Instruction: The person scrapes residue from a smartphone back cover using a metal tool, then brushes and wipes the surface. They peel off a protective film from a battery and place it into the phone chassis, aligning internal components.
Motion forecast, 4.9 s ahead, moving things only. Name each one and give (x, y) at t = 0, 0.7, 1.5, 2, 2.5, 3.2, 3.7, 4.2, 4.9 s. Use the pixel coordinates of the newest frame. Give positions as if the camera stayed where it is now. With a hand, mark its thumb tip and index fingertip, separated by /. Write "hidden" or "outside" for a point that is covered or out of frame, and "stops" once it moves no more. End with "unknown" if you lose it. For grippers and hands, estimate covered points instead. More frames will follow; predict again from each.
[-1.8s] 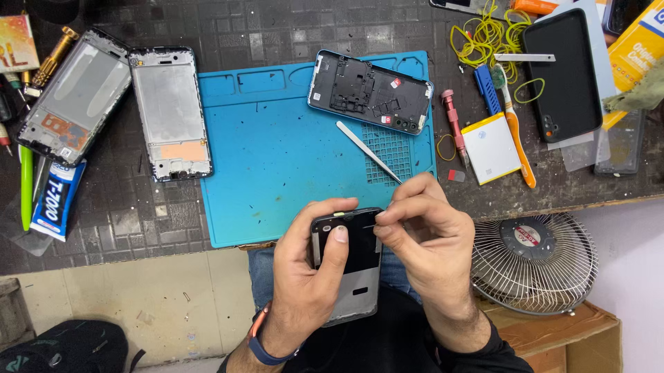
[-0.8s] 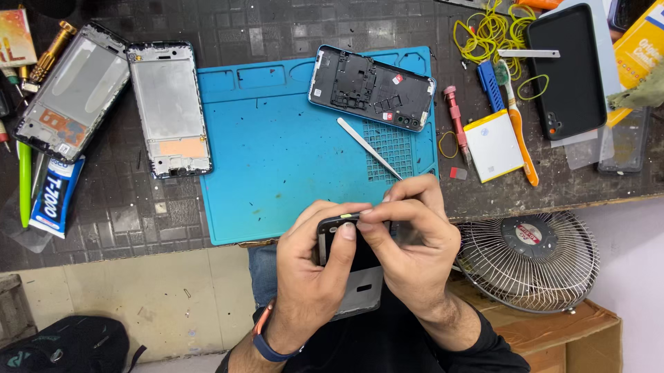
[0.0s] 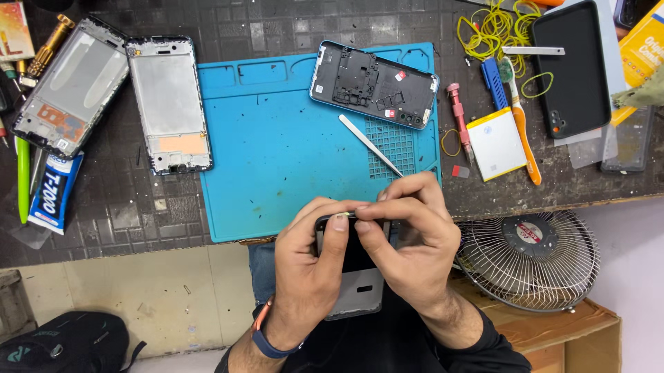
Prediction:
left hand: (344, 215)/(364, 209) (336, 211)/(357, 205) (336, 211)/(357, 203) (326, 209)/(357, 203) (326, 210)/(356, 204) (337, 209)/(352, 205) (333, 210)/(351, 206) (331, 208)/(349, 205) (344, 226)/(353, 217)
right hand: (359, 222)/(367, 211) (357, 214)/(365, 200) (360, 215)/(365, 202) (358, 215)/(366, 206) (358, 217)/(366, 206) (362, 212)/(364, 200) (356, 214)/(363, 204) (350, 218)/(349, 206) (364, 223)/(372, 213)

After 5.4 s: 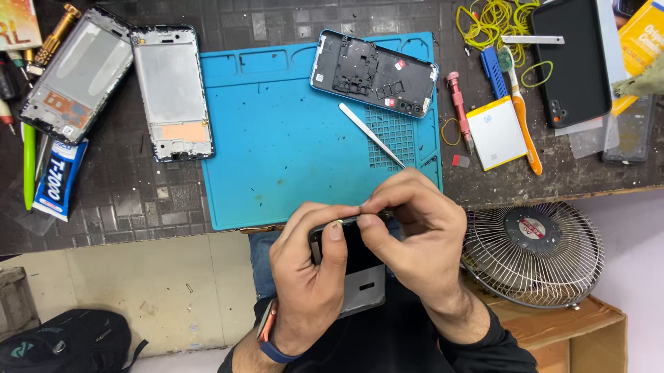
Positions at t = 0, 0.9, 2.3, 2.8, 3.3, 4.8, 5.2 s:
black and silver phone chassis: (350, 264) (353, 266) (326, 219) (321, 185) (329, 180) stops
left hand: (340, 221)/(349, 210) (346, 231)/(356, 216) (260, 179)/(301, 159) (251, 177)/(288, 152) (261, 206)/(270, 174) (304, 218)/(260, 181) (300, 215)/(258, 175)
right hand: (362, 217)/(369, 207) (370, 226)/(379, 221) (339, 241)/(377, 181) (331, 236)/(352, 162) (350, 219)/(352, 155) (345, 225)/(347, 166) (353, 222)/(358, 172)

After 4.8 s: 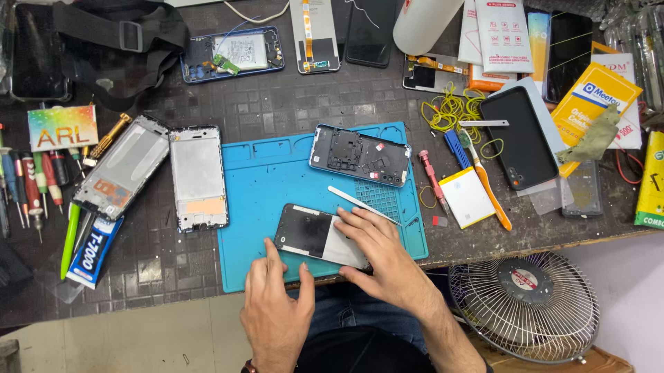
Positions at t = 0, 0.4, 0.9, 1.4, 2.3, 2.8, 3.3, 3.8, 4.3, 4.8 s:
yellow-green LCD sleeve with red labels: hidden hidden hidden hidden (205, 116) (406, 308) (517, 324) (579, 116) (456, 21) (456, 21)
black ORG-LCD replacement screen: hidden hidden hidden hidden hidden hidden (374, 287) (349, 263) (348, 259) (358, 268)
left hand: (304, 271)/(266, 240) (301, 268)/(265, 234) outside (95, 4)/outside (143, 168)/(121, 132) (339, 278)/(357, 252) (326, 261)/(333, 240) (307, 249)/(313, 231) (307, 248)/(312, 231) (290, 271)/(307, 239)
right hand: (340, 275)/(339, 223) (347, 272)/(349, 227) (366, 262)/(364, 237) (367, 259)/(363, 236) (376, 282)/(400, 228) (391, 347)/(434, 246) (591, 344)/(587, 243) (621, 127)/(591, 99) (431, 257)/(469, 177) (368, 299)/(373, 222)

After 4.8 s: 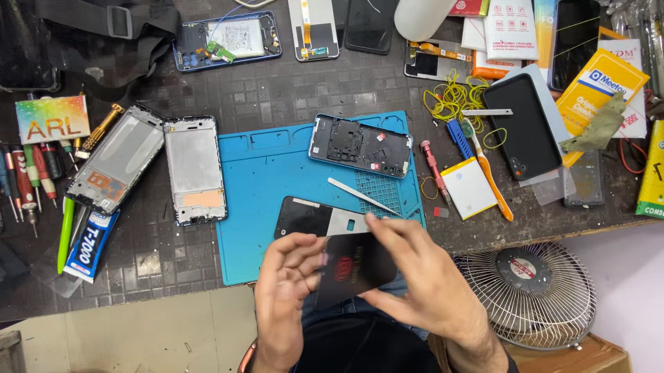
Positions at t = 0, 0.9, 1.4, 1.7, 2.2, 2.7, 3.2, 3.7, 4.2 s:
black ORG-LCD replacement screen: (358, 265) (405, 321) (374, 313) (346, 314) (359, 331) (356, 327) stops
small blue protective film strip: hidden hidden (333, 226) (316, 222) (363, 242) (373, 252) hidden hidden hidden
left hand: (290, 269)/(307, 236) (345, 274)/(360, 241) (332, 247)/(358, 239) (311, 252)/(341, 241) (346, 268)/(371, 265) (351, 277)/(354, 234) (345, 273)/(363, 247) (343, 276)/(363, 258) (343, 278)/(361, 260)
right hand: (368, 296)/(374, 219) (337, 325)/(415, 284) (365, 308)/(383, 300) (406, 360)/(401, 321) (367, 259)/(374, 223) (370, 263)/(375, 237) (372, 261)/(377, 243) (361, 257)/(372, 241) (365, 257)/(376, 247)

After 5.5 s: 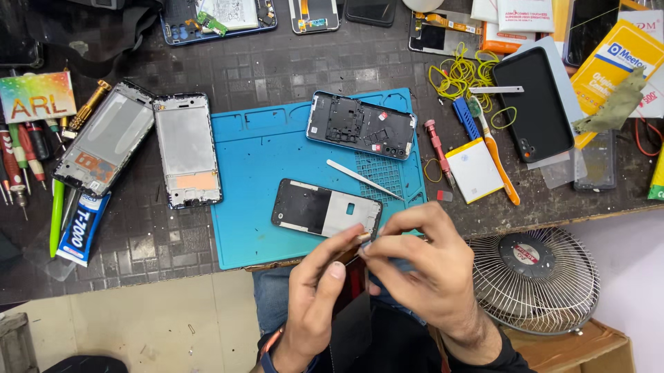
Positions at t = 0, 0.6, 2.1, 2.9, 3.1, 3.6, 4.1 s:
black ORG-LCD replacement screen: (350, 314) (347, 314) (356, 293) (355, 298) (354, 299) (351, 296) (347, 291)
small blue protective film strip: (369, 239) (442, 297) (548, 95) stops
left hand: (339, 264)/(359, 230) (320, 251)/(349, 223) (342, 251)/(362, 225) (342, 257)/(366, 234) (343, 259)/(365, 233) (332, 256)/(358, 226) (326, 250)/(349, 218)
right hand: (367, 256)/(374, 245) (455, 301)/(470, 283) (362, 246)/(365, 229) (363, 262)/(365, 247) (364, 263)/(361, 245) (381, 279)/(356, 244) (385, 310)/(357, 261)

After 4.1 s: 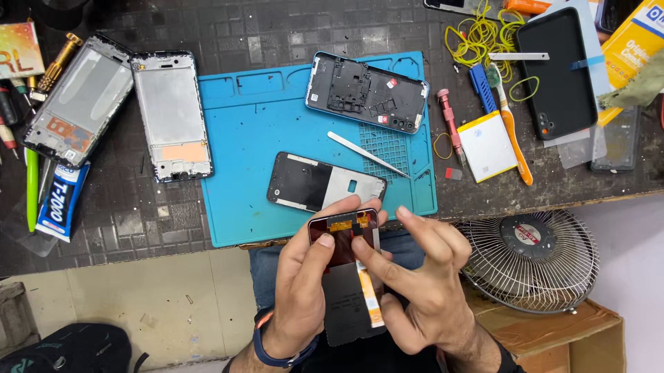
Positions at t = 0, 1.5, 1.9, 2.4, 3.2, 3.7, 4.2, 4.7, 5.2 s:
black and silver phone chassis: (326, 185) (326, 185) (326, 185) (326, 185) (320, 187) (322, 190) (339, 212) (332, 202) (312, 187)
black ORG-LCD replacement screen: (349, 277) (413, 310) (435, 246) (370, 196) (321, 185) (325, 186) (343, 209) (334, 199) (312, 182)
left hand: (328, 233)/(353, 198) (345, 261)/(348, 238) (310, 256)/(262, 214) (242, 215)/(216, 188) (238, 196)/(235, 169) (264, 206)/(252, 161) (317, 257)/(305, 170) (307, 239)/(290, 151) (264, 173)/(269, 138)
right hand: (389, 296)/(361, 245) (370, 345)/(427, 278) (388, 279)/(439, 195) (364, 229)/(376, 162) (309, 219)/(316, 152) (314, 221)/(322, 153) (322, 247)/(335, 168) (323, 247)/(330, 191) (367, 243)/(351, 197)

